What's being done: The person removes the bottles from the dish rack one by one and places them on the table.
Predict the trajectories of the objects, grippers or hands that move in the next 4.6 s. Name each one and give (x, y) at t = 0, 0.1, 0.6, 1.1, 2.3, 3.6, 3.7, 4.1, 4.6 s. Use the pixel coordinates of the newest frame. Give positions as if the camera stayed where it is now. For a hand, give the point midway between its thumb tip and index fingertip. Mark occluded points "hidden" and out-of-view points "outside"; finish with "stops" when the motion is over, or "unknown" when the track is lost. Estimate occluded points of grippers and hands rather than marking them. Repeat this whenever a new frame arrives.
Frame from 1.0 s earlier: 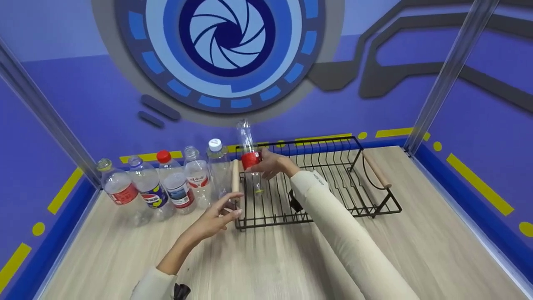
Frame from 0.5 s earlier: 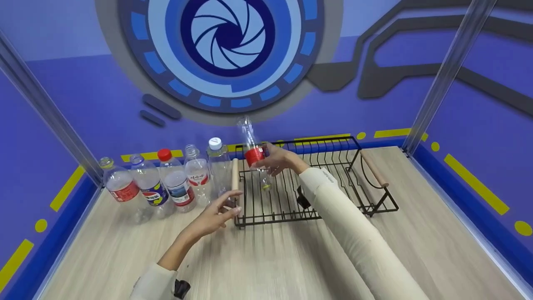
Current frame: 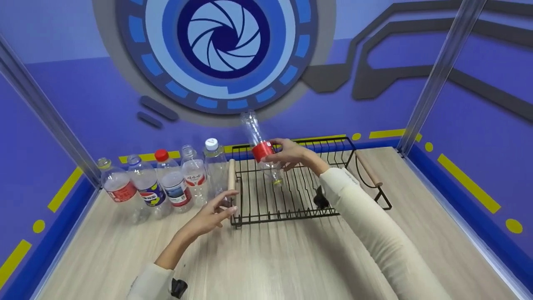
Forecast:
clear plastic bottle with red label: (262, 149) (267, 148) (284, 154) (279, 175) (287, 204) (283, 218) (282, 218) (264, 208) (235, 195)
left hand: (240, 203) (240, 203) (240, 203) (241, 203) (239, 198) (261, 227) (260, 226) (245, 217) (219, 214)
right hand: (269, 154) (273, 153) (293, 157) (288, 177) (303, 202) (301, 212) (304, 209) (330, 182) (357, 175)

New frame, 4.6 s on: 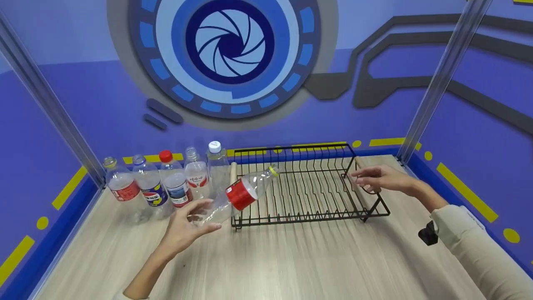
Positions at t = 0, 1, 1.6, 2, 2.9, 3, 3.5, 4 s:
clear plastic bottle with red label: (236, 197) (192, 183) (163, 188) (125, 193) (97, 205) (100, 202) stops
left hand: (220, 215) (189, 211) (172, 211) (147, 214) (112, 217) (114, 215) (117, 214) (113, 216)
right hand: (357, 181) (373, 184) stops

